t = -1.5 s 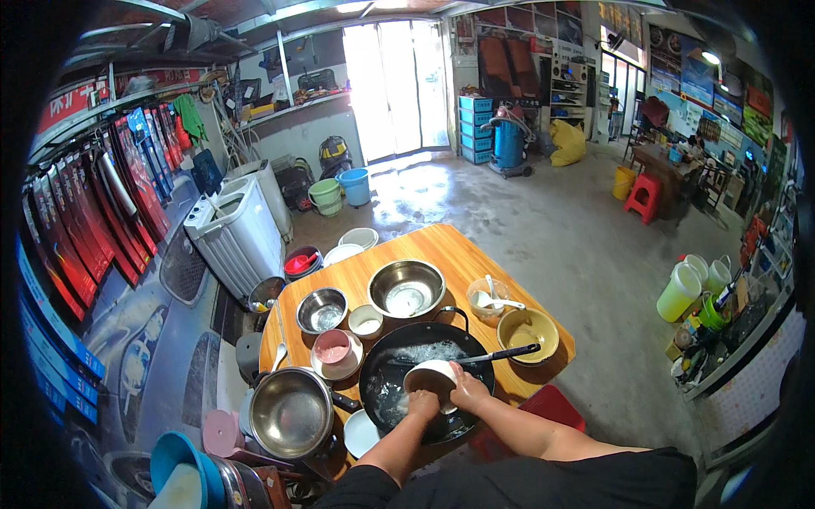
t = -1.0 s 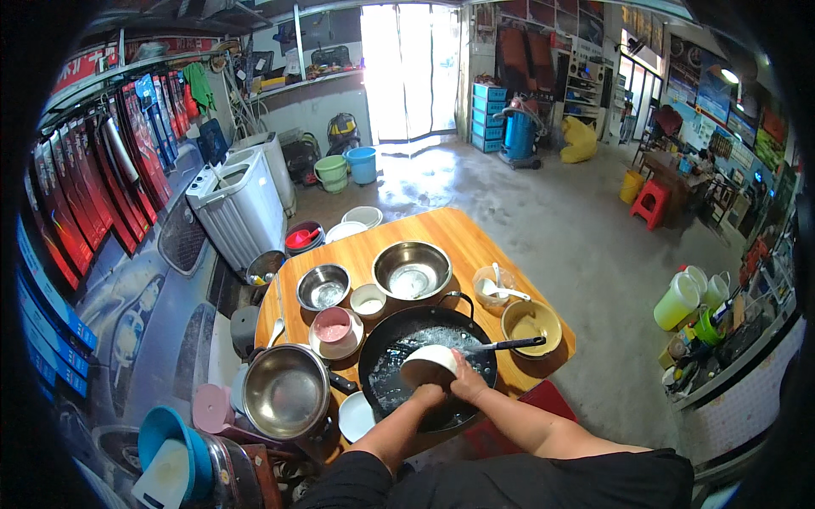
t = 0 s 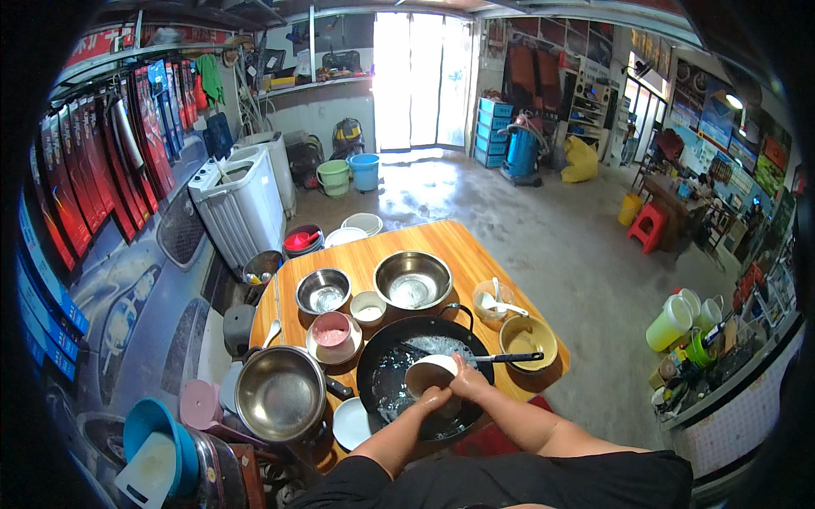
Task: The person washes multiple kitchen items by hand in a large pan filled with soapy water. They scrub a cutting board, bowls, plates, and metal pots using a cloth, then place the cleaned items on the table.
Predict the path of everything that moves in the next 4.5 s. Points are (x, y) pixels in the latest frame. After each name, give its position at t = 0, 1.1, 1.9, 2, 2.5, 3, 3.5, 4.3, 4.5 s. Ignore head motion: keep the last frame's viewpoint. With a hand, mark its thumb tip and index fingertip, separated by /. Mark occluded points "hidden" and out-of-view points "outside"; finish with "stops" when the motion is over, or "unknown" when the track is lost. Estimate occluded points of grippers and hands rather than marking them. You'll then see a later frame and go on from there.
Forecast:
white ceramic bowl: (432, 378) (434, 380) (437, 382) (436, 381) (436, 380) (438, 376) (435, 352) (438, 344) (434, 355)
white dishcloth: hidden (421, 379) (435, 369) (433, 369) (422, 375) hidden hidden (419, 389) (419, 389)
left hand: (454, 387)/(447, 392) (430, 391)/(422, 379) (420, 383)/(415, 348) (419, 382)/(414, 349) (416, 385)/(400, 363) (409, 406)/(407, 389) (432, 384)/(425, 378) (413, 345)/(410, 326) (414, 348)/(406, 327)
right hand: (453, 381)/(458, 356) (429, 383)/(440, 356) (448, 384)/(457, 361) (446, 382)/(456, 360) (446, 384)/(461, 360) (453, 386)/(463, 355) (461, 371)/(473, 341) (467, 353)/(470, 330) (458, 359)/(456, 341)

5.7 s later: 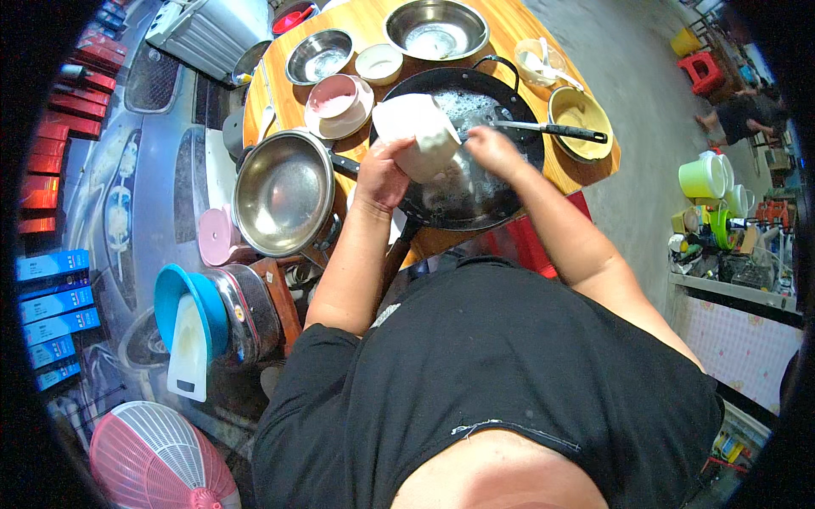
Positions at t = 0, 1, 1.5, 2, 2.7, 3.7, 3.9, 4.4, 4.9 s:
white ceramic bowl: (415, 135) (451, 149) (438, 135) (449, 103) (696, 193) (635, 169) (615, 155) (601, 130) (601, 130)
white dishcloth: hidden (439, 113) (486, 111) (445, 166) stops
yellow enamel bowl: (579, 123) (579, 123) (579, 123) (579, 123) (579, 123) (551, 109) (564, 116) (647, 188) (538, 146)
left hand: (405, 139)/(417, 129) (459, 172)/(461, 160) (413, 171)/(420, 141) (443, 156)/(451, 140) (590, 194)/(587, 177) (534, 128)/(539, 131) (542, 137)/(546, 140) (611, 197)/(611, 206) (504, 180)/(505, 187)
right hand: (468, 141)/(468, 137) (440, 121)/(440, 106) (476, 111)/(467, 109) (508, 138)/(504, 123) (677, 227)/(665, 204) (625, 193)/(620, 183) (606, 177)/(600, 169) (617, 162)/(604, 161) (603, 178)/(579, 177)

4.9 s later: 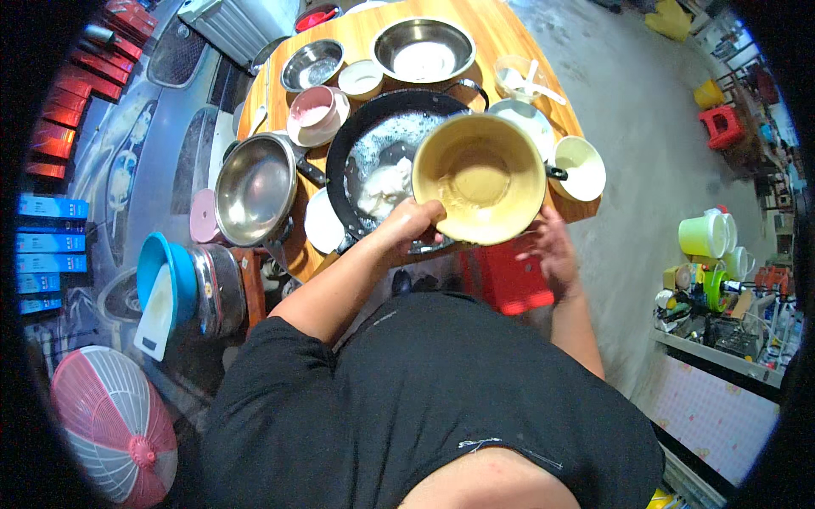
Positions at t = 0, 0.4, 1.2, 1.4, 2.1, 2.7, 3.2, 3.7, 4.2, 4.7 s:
white dishcloth: (386, 187) (389, 173) (412, 162) (420, 159) (417, 182) (437, 182) (413, 151) (381, 110) (405, 127) (417, 167)
yellow enamel bowl: (479, 178) (459, 160) (432, 192) (430, 184) (433, 181) (433, 163) (440, 152) (425, 113) (429, 147) (455, 156)
left hand: (444, 209)/(448, 216) (431, 203)/(417, 173) (427, 196)/(442, 162) (448, 190)/(440, 154) (431, 210)/(430, 184) (450, 183)/(442, 179) (414, 123)/(430, 83) (381, 124)/(382, 117) (396, 146)/(387, 117) (395, 175)/(406, 154)
right hand: (558, 220)/(533, 216) (502, 182)/(513, 147) (460, 200)/(465, 178) (454, 192)/(466, 167) (464, 181)/(468, 147) (455, 172)/(470, 146) (475, 155)/(464, 111) (473, 132)/(476, 103) (477, 167)/(477, 119) (492, 163)/(492, 128)

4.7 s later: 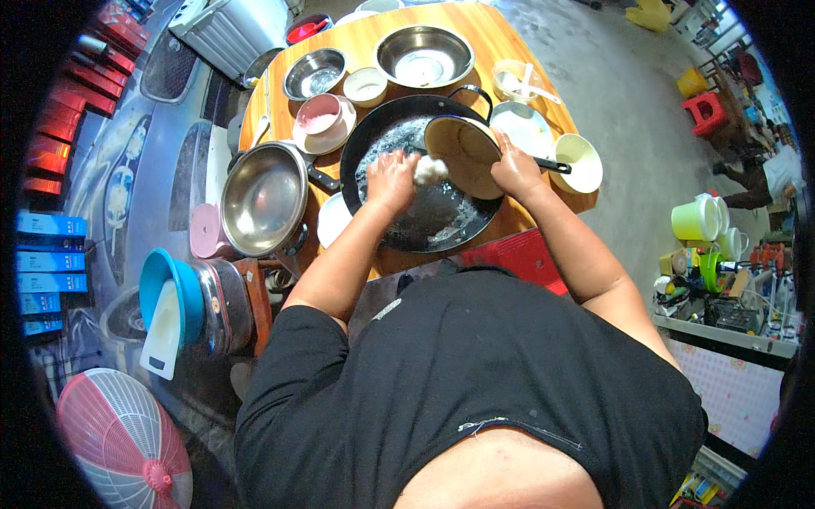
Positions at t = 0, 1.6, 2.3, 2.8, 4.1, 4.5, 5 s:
white dishcloth: (429, 169) (407, 140) (425, 153) (429, 193) (385, 189) (383, 194) (384, 197)
yellow enamel bowl: (465, 157) (419, 186) (383, 145) (379, 114) (585, 158) stops
left hand: (406, 178)/(416, 157) (429, 188)/(434, 159) (386, 172)/(378, 145) (380, 166)/(385, 149) (424, 223)/(411, 194) stops
right hand: (499, 162)/(496, 129) (411, 156)/(411, 135) (428, 152)/(432, 150) (431, 149)/(426, 140) (599, 174)/(602, 180) (609, 146)/(616, 139) (531, 96)/(537, 99)

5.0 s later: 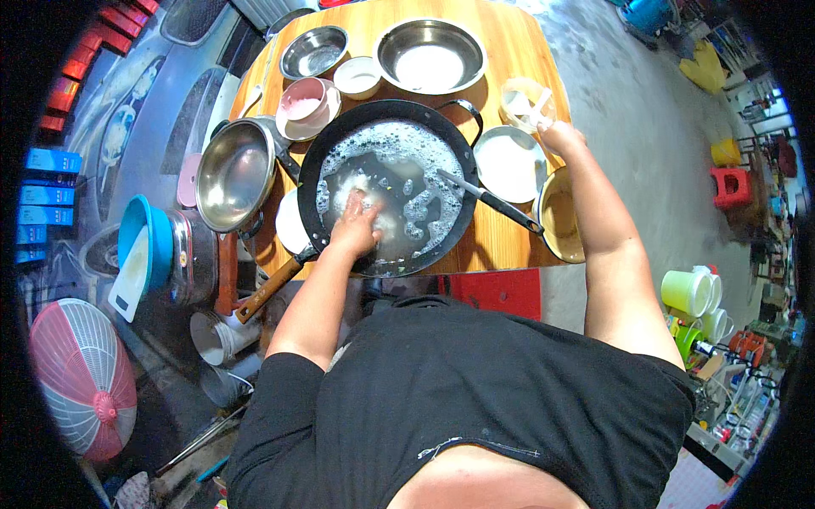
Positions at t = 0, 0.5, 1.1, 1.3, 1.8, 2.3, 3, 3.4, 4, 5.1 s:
white dishcloth: (353, 196) (359, 195) (359, 196) (360, 193) (378, 192) (381, 192) (392, 174) (379, 177) (406, 183) (396, 178)
pale blue shallow dish: (509, 164) (509, 164) (508, 131) (532, 116) (441, 165) (407, 208) (385, 191) (403, 198) (398, 176) (401, 151)
left hand: (378, 234)/(380, 204) (379, 236)/(383, 204) (381, 233)/(387, 203) (383, 230)/(386, 202) (368, 184)/(370, 182) (401, 207)/(389, 184) (420, 195)/(417, 177) (415, 201)/(414, 171) (420, 199)/(360, 176) (391, 183)/(393, 174)
right hand: (539, 126)/(547, 129) (513, 127)/(511, 124) (538, 111)/(535, 112) (570, 98)/(567, 100) (487, 120)/(485, 112) (443, 194)/(440, 188) (426, 180)/(421, 182) (436, 182)/(436, 175) (444, 169)/(448, 158) (438, 157)/(446, 148)

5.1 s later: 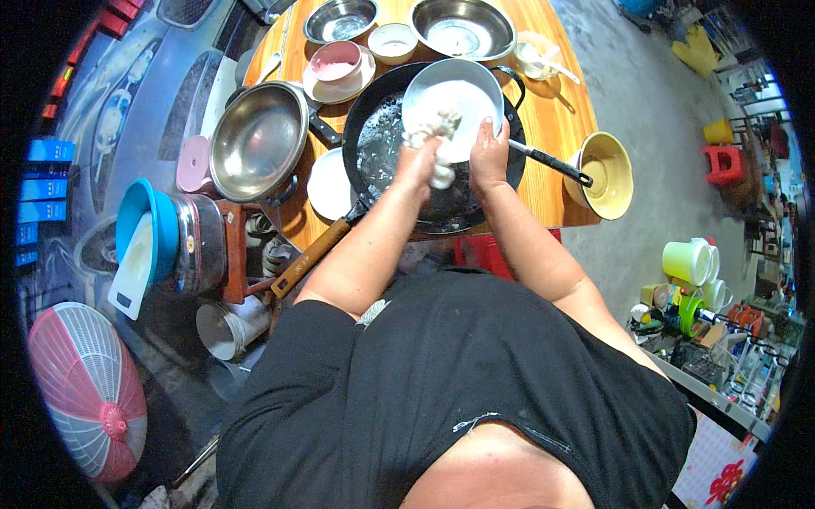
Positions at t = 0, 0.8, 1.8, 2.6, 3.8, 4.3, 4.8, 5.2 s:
white dishcloth: (437, 140) (456, 135) (370, 163) (369, 163) (363, 164) (364, 165) hidden hidden
pale blue shallow dish: (452, 109) (463, 170) (449, 132) (588, 96) (537, 127) (537, 127) hidden hidden
clear plastic container: (536, 56) (536, 56) (536, 56) (536, 56) (536, 56) (545, 25) (452, 96) (459, 112)
white soup spoons: (542, 60) (542, 60) (542, 60) (542, 60) (540, 60) (552, 28) (424, 133) (416, 137)
left hand: (439, 142)/(437, 135) (432, 136)/(452, 117) (425, 171)/(409, 165) (424, 171)/(412, 154) (414, 167)/(404, 164) (419, 164)/(408, 161) (417, 181)/(410, 165) (418, 161)/(410, 158)
right hand: (487, 117)/(489, 111) (484, 140)/(474, 125) (484, 122)/(485, 111) (617, 98)/(611, 97) (548, 69)/(542, 80) (569, 36)/(563, 34) (471, 80)/(458, 61) (506, 91)/(493, 67)

